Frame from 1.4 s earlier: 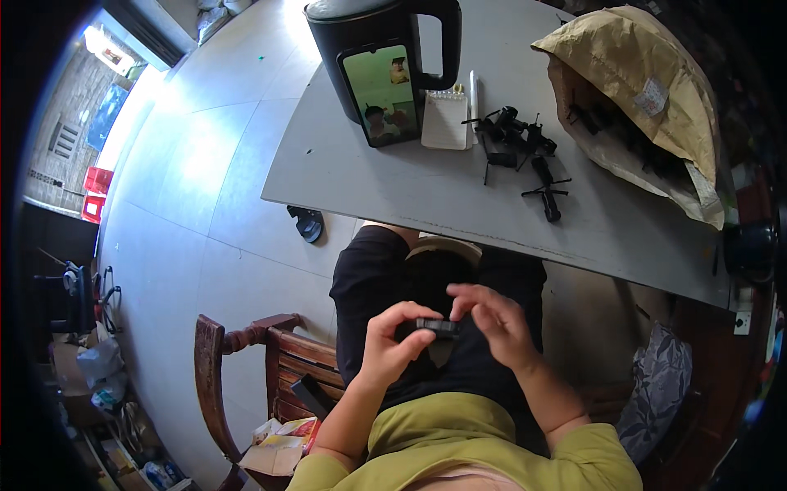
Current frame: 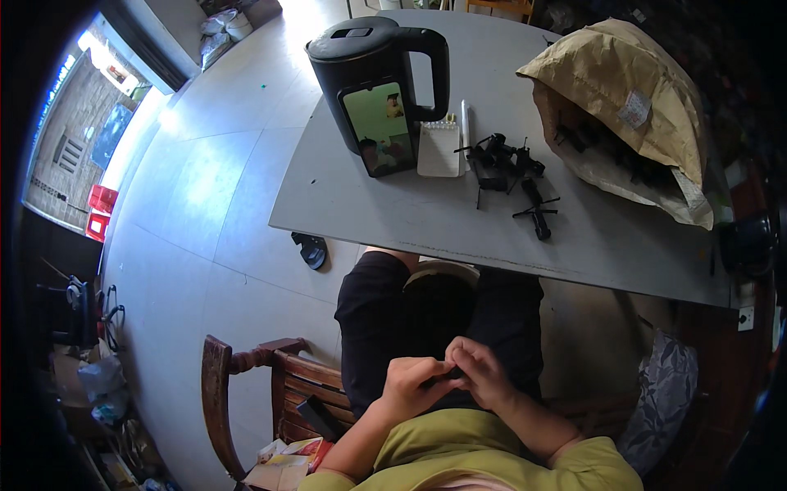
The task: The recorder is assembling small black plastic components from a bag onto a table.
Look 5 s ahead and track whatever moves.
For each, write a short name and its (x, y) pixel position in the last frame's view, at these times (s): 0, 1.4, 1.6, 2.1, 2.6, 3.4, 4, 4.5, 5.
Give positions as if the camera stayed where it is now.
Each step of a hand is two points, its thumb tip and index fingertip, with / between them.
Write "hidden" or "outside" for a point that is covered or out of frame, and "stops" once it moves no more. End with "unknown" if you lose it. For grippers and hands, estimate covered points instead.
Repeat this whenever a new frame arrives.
small black plastic component: (541, 226) (455, 323) (444, 342) (445, 344) (446, 367) (441, 358) (450, 374) (455, 381) (424, 359)
small black plastic component: (531, 191) (531, 191) (531, 191) (531, 191) (531, 191) (531, 191) (531, 191) (531, 191) (528, 245)
left hand: (455, 384)/(446, 372) (448, 349)/(443, 321) (438, 354)/(441, 330) (446, 349)/(452, 339) (434, 356)/(441, 355) (439, 357)/(442, 349) (456, 392)/(449, 372) (454, 400)/(454, 382) (432, 351)/(432, 351)
right hand: (460, 354)/(447, 363) (459, 334)/(457, 326) (470, 332)/(468, 326) (448, 341)/(453, 344) (440, 372)/(447, 356) (446, 363)/(449, 354) (446, 364)/(453, 374) (460, 388)/(465, 378) (515, 266)/(518, 264)

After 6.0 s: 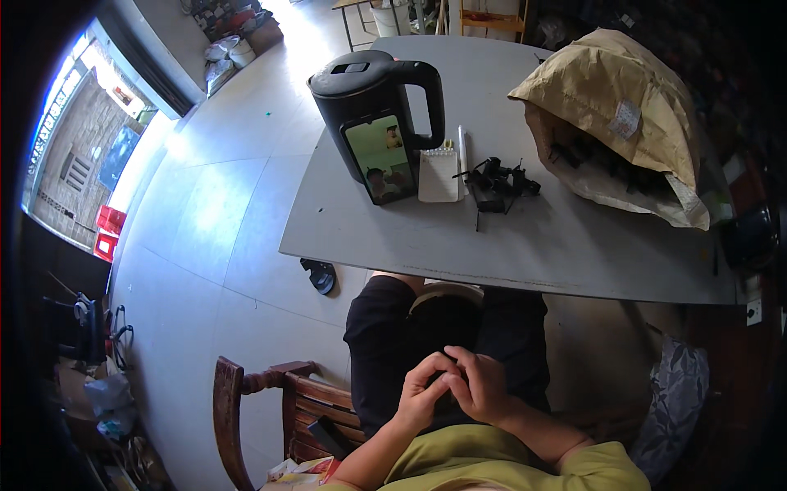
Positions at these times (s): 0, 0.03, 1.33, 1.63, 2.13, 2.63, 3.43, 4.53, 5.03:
small black plastic component: (450, 366) (450, 365) (460, 411) (457, 415) (455, 445) (435, 390) (415, 366) hidden hidden
small black plastic component: (491, 206) (491, 206) (491, 206) (491, 206) (491, 206) (491, 206) (464, 338) (449, 382) (452, 381)
left hand: (453, 374)/(457, 374) (453, 374)/(457, 372) (458, 423)/(461, 404) (458, 426)/(460, 409) (457, 452)/(462, 438) (433, 401)/(439, 387) (434, 370)/(437, 346) (451, 397)/(440, 377) (445, 387)/(449, 375)
right hand: (450, 375)/(451, 348) (450, 376)/(452, 349) (467, 400)/(450, 414) (464, 408)/(454, 410) (460, 450)/(453, 450) (467, 303)/(469, 291) (492, 342)/(479, 344) (450, 394)/(453, 376) (466, 387)/(465, 361)

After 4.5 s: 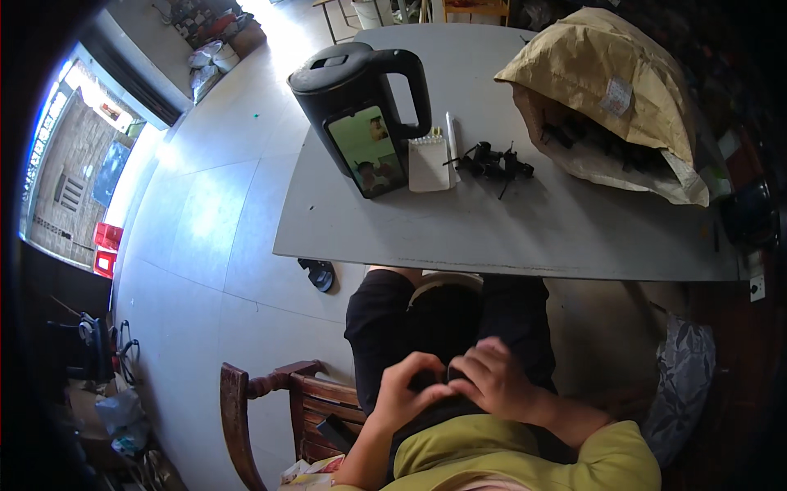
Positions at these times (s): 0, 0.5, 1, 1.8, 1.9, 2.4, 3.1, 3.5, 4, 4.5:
small black plastic component: (450, 373) (453, 372) (455, 378) (456, 377) (458, 376) (464, 361) hidden hidden hidden hidden
small black plastic component: hidden hidden hidden hidden hidden (523, 167) (514, 167) (523, 179) (451, 338) (460, 363)
left hand: (454, 388)/(441, 368) (447, 378)/(450, 365) (444, 388)/(457, 368) (449, 387)/(459, 365) (452, 387)/(461, 365) (457, 370)/(462, 352) (447, 364)/(451, 340) (441, 357)/(448, 333) (439, 351)/(436, 330) (456, 375)/(454, 359)
right hand: (453, 384)/(455, 366) (468, 377)/(465, 350) (458, 385)/(457, 368) (462, 375)/(472, 373) (462, 375)/(472, 373) (466, 359)/(472, 357) (513, 184)/(502, 173) (521, 203)/(520, 197) (472, 349)/(470, 345) (463, 373)/(463, 361)

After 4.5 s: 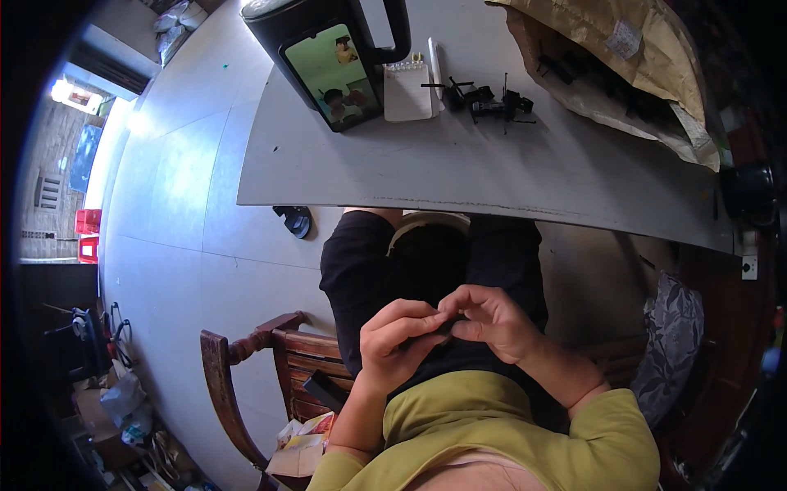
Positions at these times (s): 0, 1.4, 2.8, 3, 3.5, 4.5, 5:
small black plastic component: (449, 324) (451, 365) (379, 339) (355, 366) (265, 389) hidden hidden
small black plastic component: (488, 110) (488, 110) (488, 110) (514, 113) (529, 113) (434, 311) (436, 315)
left hand: (445, 335)/(442, 318) (449, 384)/(448, 357) (373, 335)/(394, 322) (332, 336)/(365, 345) (252, 347)/(264, 357) (439, 307)/(433, 278) (441, 321)/(435, 299)
right hand: (452, 334)/(452, 320) (457, 376)/(433, 363) (520, 130)/(512, 112) (525, 129)/(522, 112) (555, 105)/(548, 84) (470, 310)/(453, 303) (443, 320)/(447, 305)

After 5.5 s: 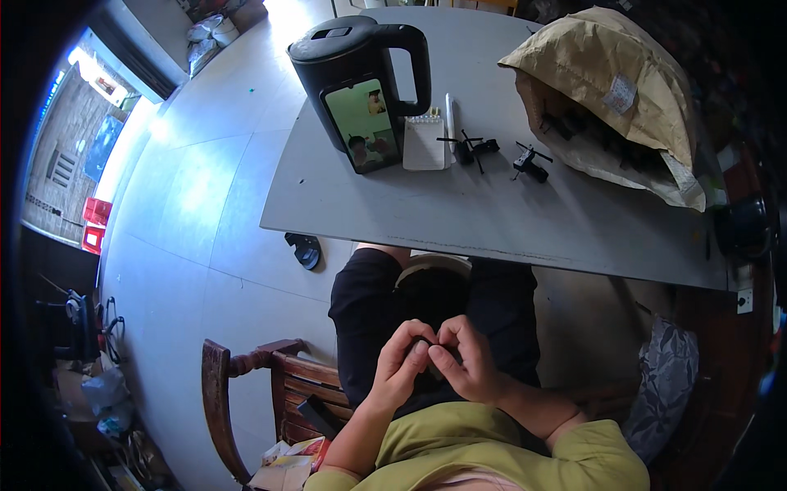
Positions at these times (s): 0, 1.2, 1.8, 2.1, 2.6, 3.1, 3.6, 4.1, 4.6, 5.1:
small black plastic component: (435, 347) (446, 369) (442, 376) (390, 360) (400, 340) hidden hidden hidden hidden hidden
small black plastic component: (524, 160) (524, 160) (524, 160) (522, 161) (504, 180) (448, 330) (437, 345) (456, 349) (444, 397) (385, 379)
left hand: (427, 343)/(434, 339) (448, 388)/(441, 369) (446, 390)/(444, 374) (408, 358)/(409, 361) (425, 337)/(420, 322) (443, 345)/(443, 322) (427, 338)/(433, 336) (451, 369)/(445, 348) (442, 407)/(442, 388) (384, 391)/(394, 370)
right hand: (431, 349)/(443, 341) (451, 369)/(439, 373) (448, 379)/(448, 377) (525, 170)/(522, 154) (515, 195)/(503, 175) (459, 321)/(436, 298) (429, 345)/(428, 319) (478, 333)/(451, 338) (454, 400)/(439, 406) (499, 246)/(496, 231)

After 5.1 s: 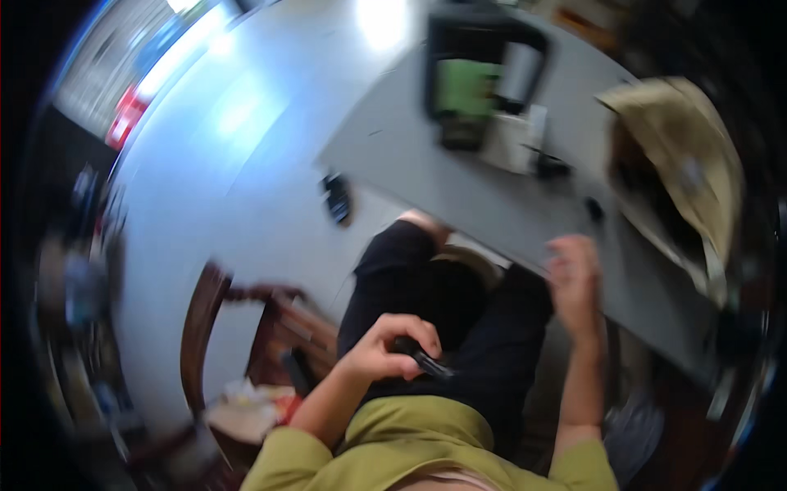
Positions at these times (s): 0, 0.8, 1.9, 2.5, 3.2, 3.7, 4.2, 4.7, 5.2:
small black plastic component: (594, 210) (448, 325) (404, 341) (413, 338) (479, 350) (449, 374) (444, 352) (442, 342) (457, 332)
small black plastic component: (559, 169) (559, 169) (559, 169) (559, 169) (559, 169) (559, 169) (559, 169) (565, 178) (586, 239)
left hand: (410, 372)/(425, 353) (467, 330)/(477, 316) (419, 329)/(424, 329) (418, 315)/(428, 314) (472, 364)/(482, 341) (458, 390)/(462, 372) (467, 367)/(466, 352) (469, 346)/(467, 334) (476, 337)/(473, 324)
right hand: (552, 265)/(555, 251) (484, 347)/(477, 324) (476, 330)/(500, 271) (351, 420)/(334, 402) (506, 333)/(483, 342) (474, 374)/(456, 381) (488, 332)/(489, 323) (555, 187)/(565, 177) (577, 233)/(580, 236)

